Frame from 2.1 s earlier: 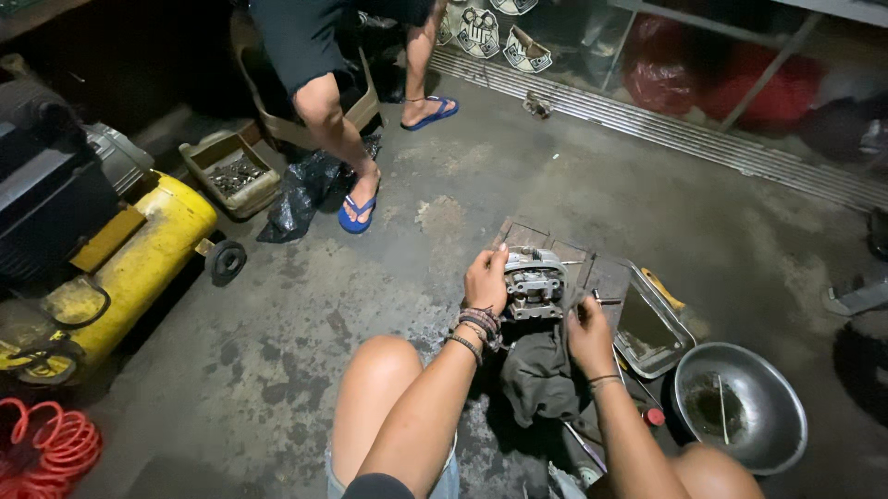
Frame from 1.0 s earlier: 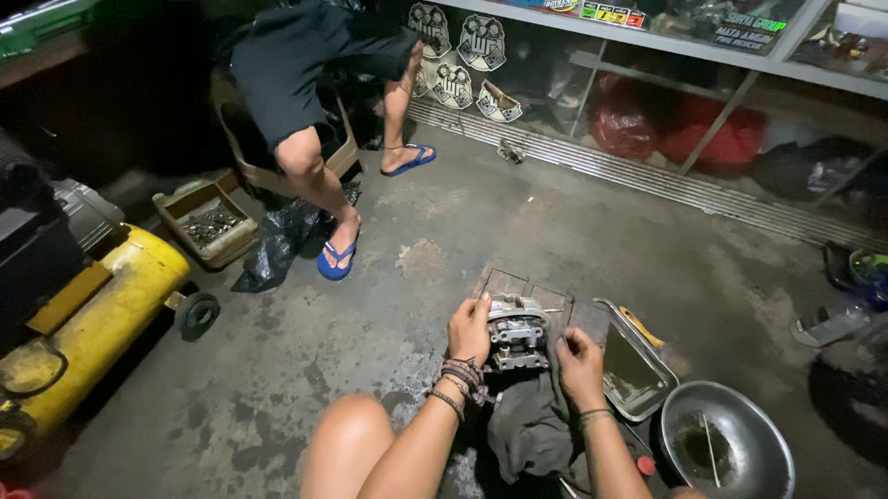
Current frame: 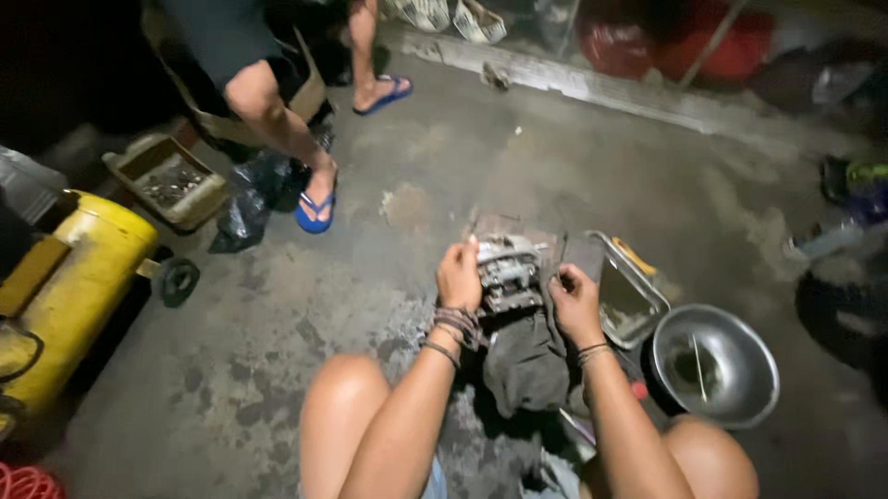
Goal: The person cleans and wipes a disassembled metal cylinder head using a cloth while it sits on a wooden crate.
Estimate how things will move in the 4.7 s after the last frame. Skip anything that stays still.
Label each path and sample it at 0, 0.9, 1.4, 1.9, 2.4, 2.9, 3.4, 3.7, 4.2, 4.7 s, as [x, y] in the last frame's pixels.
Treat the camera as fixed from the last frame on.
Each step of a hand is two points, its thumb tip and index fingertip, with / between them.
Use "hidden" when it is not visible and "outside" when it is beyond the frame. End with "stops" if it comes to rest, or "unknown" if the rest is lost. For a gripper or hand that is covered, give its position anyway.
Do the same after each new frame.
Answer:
metal cylinder head: [508, 273] [505, 286] [512, 308] [506, 311] [499, 301] [505, 301] [496, 300] [502, 303] [492, 302] [495, 297]
dark grey cloth: [529, 363] [530, 359] [535, 364] [598, 347] [498, 340] [485, 371] [495, 333] [512, 381] [493, 367] [487, 374]
left hand: [474, 240]/[476, 253] [479, 258]/[484, 260] [497, 297]/[497, 274] [493, 313]/[483, 271] [500, 343]/[488, 281] [480, 301]/[484, 279] [499, 315]/[478, 277] [506, 327]/[478, 277] [500, 325]/[479, 278] [488, 313]/[480, 275]
right hand: [552, 281]/[552, 276] [540, 275]/[543, 264] [567, 326]/[565, 315] [615, 320]/[600, 318] [494, 333]/[509, 314] [469, 316]/[488, 301] [494, 324]/[510, 299] [582, 301]/[571, 299] [490, 320]/[507, 301] [475, 321]/[504, 302]

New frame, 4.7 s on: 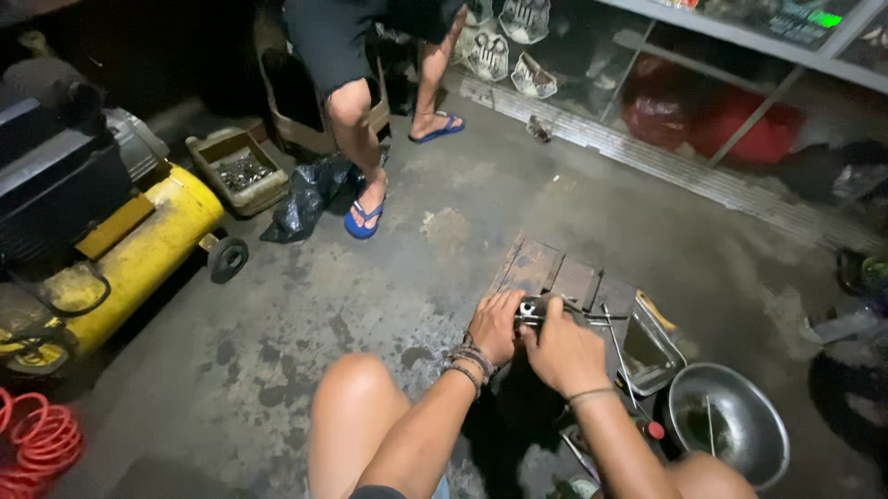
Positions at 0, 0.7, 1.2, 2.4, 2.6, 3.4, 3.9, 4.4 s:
metal cylinder head: [537, 316] [540, 320] [543, 320] [533, 317] [534, 316] [544, 310] [551, 292] [552, 285]
dark grey cloth: [527, 381] [562, 360] [544, 342] [555, 336] [541, 345] [587, 341] [557, 331] [551, 386]
left hand: [529, 330]/[525, 295] [518, 317]/[523, 295] [530, 335]/[526, 301] [522, 310]/[525, 298] [522, 318]/[523, 298] [547, 327]/[528, 297] [552, 304]/[527, 290] [545, 258]/[514, 262]
right hand: [523, 330]/[551, 319] [509, 332]/[535, 311] [545, 340]/[542, 344] [569, 282]/[571, 290] [532, 303]/[546, 300] [689, 297]/[656, 293] [563, 331]/[562, 318] [608, 368]/[604, 363]

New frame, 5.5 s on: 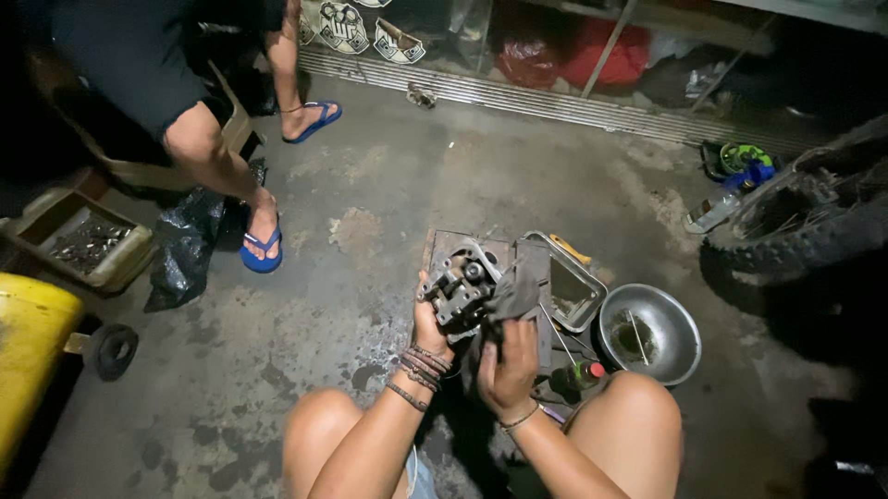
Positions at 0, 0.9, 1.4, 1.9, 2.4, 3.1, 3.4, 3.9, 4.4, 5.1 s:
metal cylinder head: [465, 290] [435, 263] [429, 253] [427, 265] [434, 266] [470, 282] [464, 310] [469, 311] [479, 299] [491, 301]
dark grey cloth: [511, 302] [467, 316] [466, 339] [474, 376] [466, 318] [476, 373] [474, 377] [474, 377] [495, 397] [517, 357]
left hand: [425, 272]/[460, 265] [423, 303]/[419, 288] [459, 301]/[431, 281] [395, 268]/[429, 250] [409, 283]/[431, 270] [427, 278]/[453, 270] [434, 300]/[405, 288] [453, 285]/[434, 286] [482, 265]/[461, 268] [502, 270]/[476, 263]
right hand: [494, 344]/[505, 320] [457, 347]/[440, 336] [473, 331]/[471, 299] [505, 345]/[496, 317] [453, 355]/[441, 327] [491, 280]/[492, 284] [489, 288]/[472, 294] [498, 304]/[465, 314] [496, 347]/[492, 338] [561, 347]/[561, 317]

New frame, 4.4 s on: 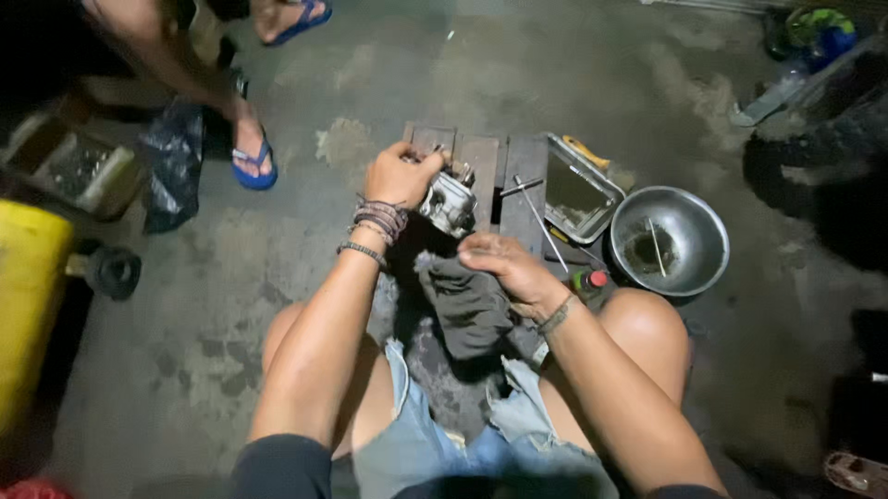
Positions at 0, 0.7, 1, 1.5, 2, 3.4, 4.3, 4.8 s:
metal cylinder head: [447, 198] [460, 200] [460, 203] [459, 204] [462, 206] [464, 198] stops
dark grey cloth: [466, 305] [490, 263] [482, 318] [485, 279] [482, 251] [470, 257] [483, 245] [494, 240]
left hand: [447, 157]/[427, 164] [469, 161]/[446, 158] [467, 159]/[454, 153] [465, 158]/[455, 157] [463, 160]/[455, 161] [466, 155]/[456, 160] [458, 152]/[448, 165] [466, 154]/[453, 165]
right hand: [467, 252]/[465, 244] [539, 250]/[541, 217] [520, 288]/[498, 284] [519, 244]/[516, 241] [450, 259]/[468, 237] [442, 206]/[451, 225] [434, 242]/[464, 243] [436, 242]/[467, 245]

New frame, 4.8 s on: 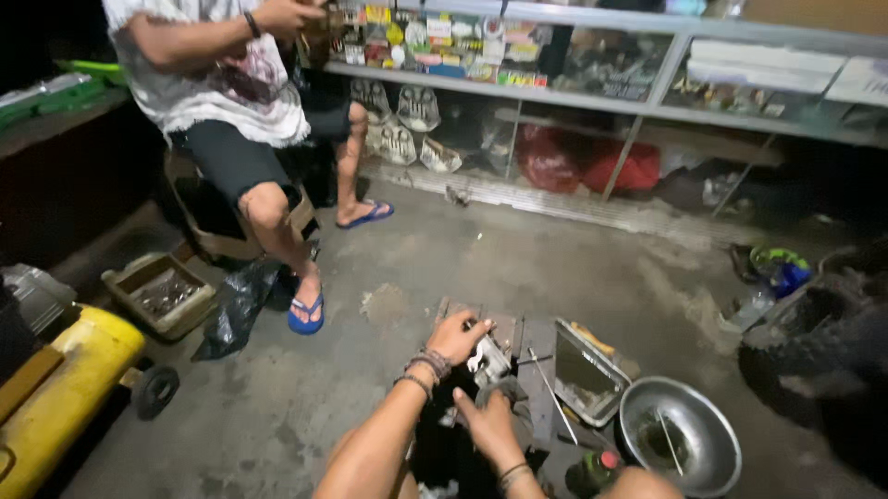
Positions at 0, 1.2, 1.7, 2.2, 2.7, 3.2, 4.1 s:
metal cylinder head: [487, 359] [483, 350] [469, 351] [487, 350] [486, 348] [488, 350] [488, 356]
dark grey cloth: [508, 402] [491, 425] [470, 347] [494, 410] [491, 361] [480, 417] [480, 424]
left hand: [489, 324]/[477, 331] [472, 313]/[476, 322] [466, 326]/[475, 324] [480, 310]/[475, 317] [469, 321]/[476, 306] [474, 319]/[479, 314] [472, 319]/[478, 318]
right hand: [456, 397]/[483, 405] [534, 430]/[526, 410] [448, 360]/[454, 353] [524, 429]/[523, 425] [466, 384]/[472, 359] [509, 416]/[504, 404] [489, 438]/[487, 444]

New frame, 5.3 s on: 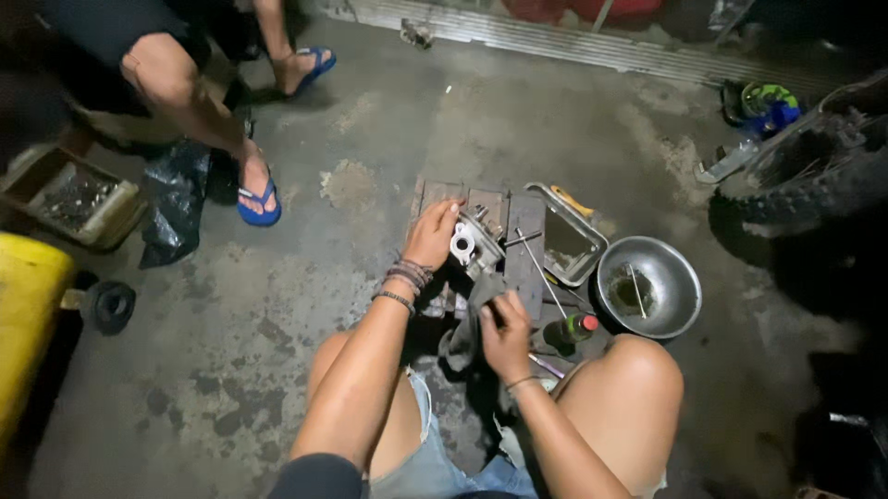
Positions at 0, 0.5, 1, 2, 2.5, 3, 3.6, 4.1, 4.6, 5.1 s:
metal cylinder head: [475, 244] [472, 248] [474, 247] [435, 255] [438, 262] [423, 246] [449, 238] [456, 234] [423, 231] [432, 235]
dark grey cloth: [472, 326] [473, 325] [463, 326] [493, 352] [475, 313] [480, 319] [484, 302] [487, 290] [482, 282] [444, 269]
left hand: [456, 204]/[463, 201] [450, 206]/[459, 201] [472, 217]/[460, 208] [384, 240]/[410, 242] [400, 239]/[424, 239] [387, 244]/[416, 230] [401, 246]/[430, 227] [400, 236]/[433, 224] [368, 238]/[404, 225] [379, 239]/[399, 227]
right hand: [487, 312]/[490, 301] [494, 302]/[494, 296] [482, 280]/[482, 279] [537, 301]/[515, 279] [484, 317]/[481, 279] [503, 314]/[506, 284] [502, 250]/[496, 248] [520, 234]/[509, 242] [508, 243]/[487, 239] [431, 276]/[450, 279]

